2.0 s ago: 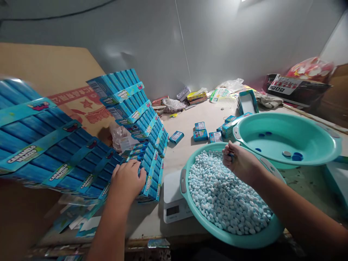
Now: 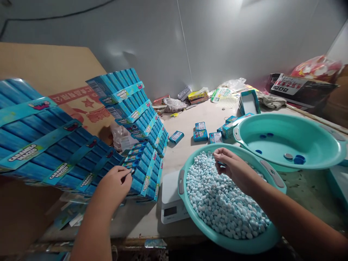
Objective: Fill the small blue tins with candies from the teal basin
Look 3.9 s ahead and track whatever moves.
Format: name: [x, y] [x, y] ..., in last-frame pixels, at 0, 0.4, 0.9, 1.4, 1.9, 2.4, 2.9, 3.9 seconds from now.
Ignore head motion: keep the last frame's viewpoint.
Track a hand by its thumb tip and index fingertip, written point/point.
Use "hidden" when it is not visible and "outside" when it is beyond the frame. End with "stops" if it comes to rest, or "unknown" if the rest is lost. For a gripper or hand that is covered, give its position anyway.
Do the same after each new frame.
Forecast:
small dark blue tin lid: hidden hidden hidden hidden [207, 176] [161, 172] [130, 172] hidden
left hand: [130, 173]/[134, 173] [134, 172]/[136, 172] [140, 176]/[133, 173] [142, 176]/[138, 171] [204, 183]/[210, 173] [162, 177]/[164, 171] [133, 181]/[126, 175] [127, 182]/[122, 173]
right hand: [213, 153]/[216, 159] [211, 155]/[213, 160] [207, 162]/[209, 166] [209, 157]/[205, 163] [215, 152]/[197, 163] [214, 152]/[202, 160] [214, 151]/[206, 160] [208, 157]/[205, 167]

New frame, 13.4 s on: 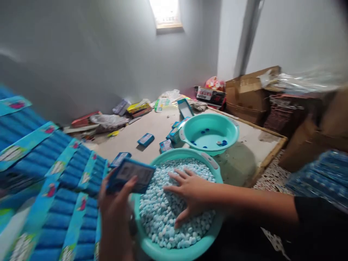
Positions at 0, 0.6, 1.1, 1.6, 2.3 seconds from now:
small blue candy tin: hidden [136, 181] [127, 183] [136, 186] [148, 179]
right hand: [176, 229]/[163, 185] [177, 212]/[166, 178] [173, 208]/[168, 182] [169, 187]/[162, 178] [172, 186]/[157, 175]

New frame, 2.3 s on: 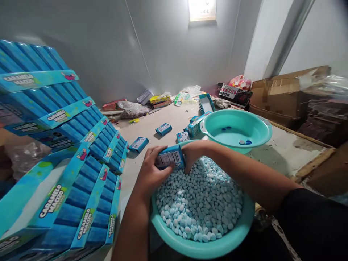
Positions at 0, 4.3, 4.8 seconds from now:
small blue candy tin: [170, 158] [169, 135] [166, 155]

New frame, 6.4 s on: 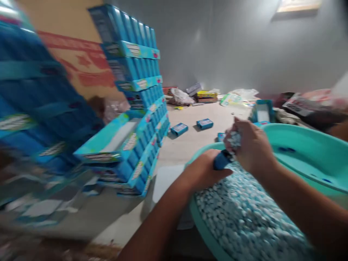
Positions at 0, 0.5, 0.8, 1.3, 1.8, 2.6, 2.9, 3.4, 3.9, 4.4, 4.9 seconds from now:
small blue candy tin: [222, 159] [218, 160] [216, 160] [212, 160] [211, 159] [212, 160] [213, 159] [212, 160] [211, 156] stops
handful of pale blue candies: [234, 141] [234, 142] [235, 143] [235, 145] [237, 147] [236, 144] [237, 143] [237, 147] [240, 142] hidden hidden

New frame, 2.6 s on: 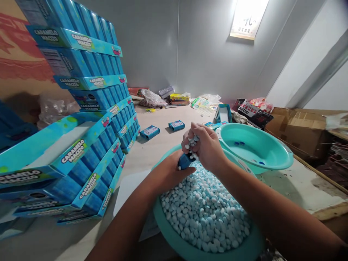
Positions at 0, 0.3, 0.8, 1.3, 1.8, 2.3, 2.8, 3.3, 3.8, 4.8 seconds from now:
left hand: [194, 167]/[194, 157] [195, 168]/[195, 159] [193, 168]/[191, 155] [190, 164]/[189, 156] [191, 160]/[188, 152] [190, 160]/[186, 152] [190, 160]/[186, 151] [190, 159]/[185, 153] [190, 158]/[185, 152] [191, 160]/[185, 156]
right hand: [192, 123]/[192, 138] [193, 123]/[193, 137] [194, 123]/[193, 138] [190, 125]/[188, 142] [185, 130]/[186, 149] [185, 131]/[181, 145] [186, 133]/[174, 140] [191, 130]/[178, 132] [193, 137]/[191, 141] [189, 144]/[192, 153]

